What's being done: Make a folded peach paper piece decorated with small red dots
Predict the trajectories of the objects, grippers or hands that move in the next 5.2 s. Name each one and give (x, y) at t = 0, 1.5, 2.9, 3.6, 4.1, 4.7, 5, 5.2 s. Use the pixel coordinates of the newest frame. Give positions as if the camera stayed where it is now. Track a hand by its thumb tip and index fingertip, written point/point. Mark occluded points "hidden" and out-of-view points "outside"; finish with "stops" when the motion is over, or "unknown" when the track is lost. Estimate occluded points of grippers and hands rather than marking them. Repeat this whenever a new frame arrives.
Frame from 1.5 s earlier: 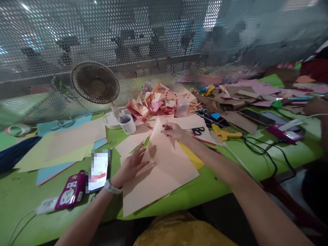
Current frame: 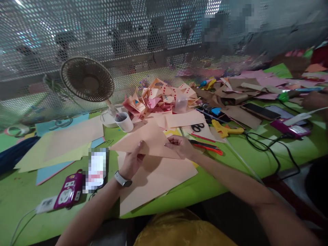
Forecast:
triangular peach paper: (147, 141) (146, 143) (135, 139) (134, 145) (139, 146) (158, 148) (161, 148) (163, 148)
left hand: (141, 142)/(141, 140) (148, 148)/(148, 150) (143, 143)/(138, 141) (142, 147)/(143, 149) (143, 147)/(146, 148) (148, 167)/(151, 158) (148, 164)/(153, 162) (148, 164)/(152, 163)
right hand: (164, 145)/(165, 143) (164, 145)/(169, 149) (170, 146)/(170, 151) (164, 154)/(152, 148) (166, 154)/(156, 149) (173, 155)/(166, 152) (179, 155)/(172, 156) (189, 155)/(183, 154)

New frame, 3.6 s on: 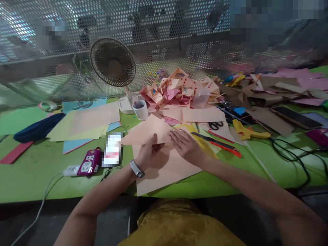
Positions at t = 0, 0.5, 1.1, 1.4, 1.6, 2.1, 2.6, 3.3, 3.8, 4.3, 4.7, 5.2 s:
triangular peach paper: (150, 132) (155, 133) (173, 138) (175, 140) (177, 140) (171, 140) (169, 140) (171, 140) (170, 139) (172, 140) stops
left hand: (158, 135)/(158, 137) (159, 136)/(161, 137) (161, 155)/(164, 147) (161, 153)/(165, 152) (161, 152)/(165, 152) (163, 149)/(162, 150) (157, 147)/(153, 149) (179, 170)/(179, 145) (180, 169)/(176, 145) (179, 168)/(178, 144) (178, 167)/(178, 145) (178, 166)/(174, 146)
right hand: (178, 146)/(167, 137) (180, 146)/(172, 139) (187, 148)/(180, 144) (193, 150)/(185, 149) (204, 150)/(197, 149) (178, 150)/(180, 151) (178, 148)/(181, 149) (177, 148)/(182, 149) (177, 148)/(182, 149) (186, 148)/(189, 149) (192, 142)/(194, 141) (175, 167)/(174, 146)

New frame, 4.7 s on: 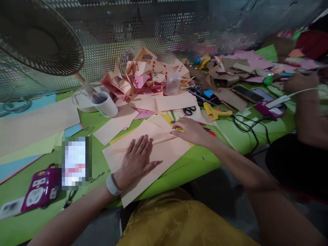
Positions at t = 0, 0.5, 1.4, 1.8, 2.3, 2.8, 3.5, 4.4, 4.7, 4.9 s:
left hand: (158, 162)/(155, 140) (157, 161)/(151, 141) (152, 165)/(140, 142) (149, 165)/(143, 144) (146, 168)/(137, 144) (132, 168)/(127, 151) (158, 143)/(147, 152) (149, 150)/(136, 158) (132, 155)/(118, 166) (126, 157)/(111, 168)
right hand: (169, 133)/(170, 131) (154, 164)/(151, 140) (154, 163)/(151, 142) (155, 165)/(152, 141) (167, 159)/(168, 135) (167, 158)/(167, 135) (162, 142)/(166, 137) (156, 147)/(166, 146) (163, 146)/(174, 144) (171, 142)/(180, 141)

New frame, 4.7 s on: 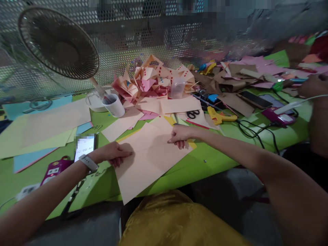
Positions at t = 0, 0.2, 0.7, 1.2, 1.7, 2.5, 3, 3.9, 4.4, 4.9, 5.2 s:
triangular peach paper: (151, 137) (150, 138) (149, 138) (151, 136) (151, 136) (150, 134) (151, 133) stops
left hand: (135, 153)/(122, 162) (129, 154)/(115, 164) (124, 157)/(108, 167) (139, 153)/(141, 148) (139, 154)/(144, 149) (138, 143)/(138, 146) (155, 160)/(152, 139) stops
right hand: (165, 146)/(176, 145) (172, 143)/(182, 143) (178, 142)/(189, 143) (164, 147)/(162, 146) (162, 147)/(158, 147) (156, 141)/(159, 141) (155, 140)/(158, 141) (161, 140)/(165, 140) (151, 155)/(152, 136) (151, 160)/(152, 139) (151, 161)/(151, 140)

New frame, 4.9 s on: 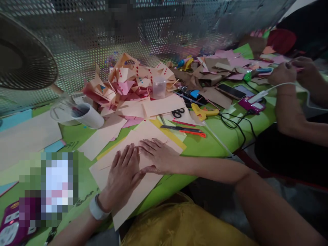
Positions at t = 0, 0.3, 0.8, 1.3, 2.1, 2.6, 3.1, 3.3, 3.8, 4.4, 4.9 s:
triangular peach paper: (138, 139) (138, 140) (134, 142) (139, 140) (134, 145) (130, 148) (128, 151) (133, 146) (136, 142) (130, 149) (134, 147)
left hand: (145, 170)/(139, 148) (146, 171)/(139, 149) (147, 173)/(137, 150) (145, 170)/(137, 148) (146, 171)/(137, 150) (136, 181)/(124, 156) (116, 179)/(108, 162) (131, 157)/(124, 164) (143, 156)/(132, 166) (106, 172)/(90, 185) (140, 171)/(135, 150)

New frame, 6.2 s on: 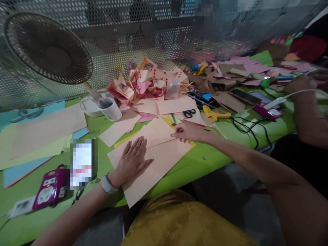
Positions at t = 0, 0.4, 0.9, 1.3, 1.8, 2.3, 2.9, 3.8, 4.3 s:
triangular peach paper: (152, 135) (150, 136) (145, 136) (141, 137) (143, 139) (144, 141) (144, 139) (145, 143) (144, 135)
left hand: (150, 161)/(148, 140) (143, 155)/(142, 142) (136, 130)/(135, 138) (135, 133)/(138, 136) (134, 132)/(134, 138) (135, 136)/(136, 137) (137, 143)/(137, 132) (140, 140)/(140, 138) (126, 138)/(145, 134)
right hand: (171, 137)/(176, 138) (161, 145)/(164, 143) (156, 136)/(149, 135) (150, 138)/(137, 139) (149, 149)/(138, 151) (150, 149)/(138, 151) (150, 147)/(140, 149) (151, 150)/(140, 154) (146, 144)/(144, 138)

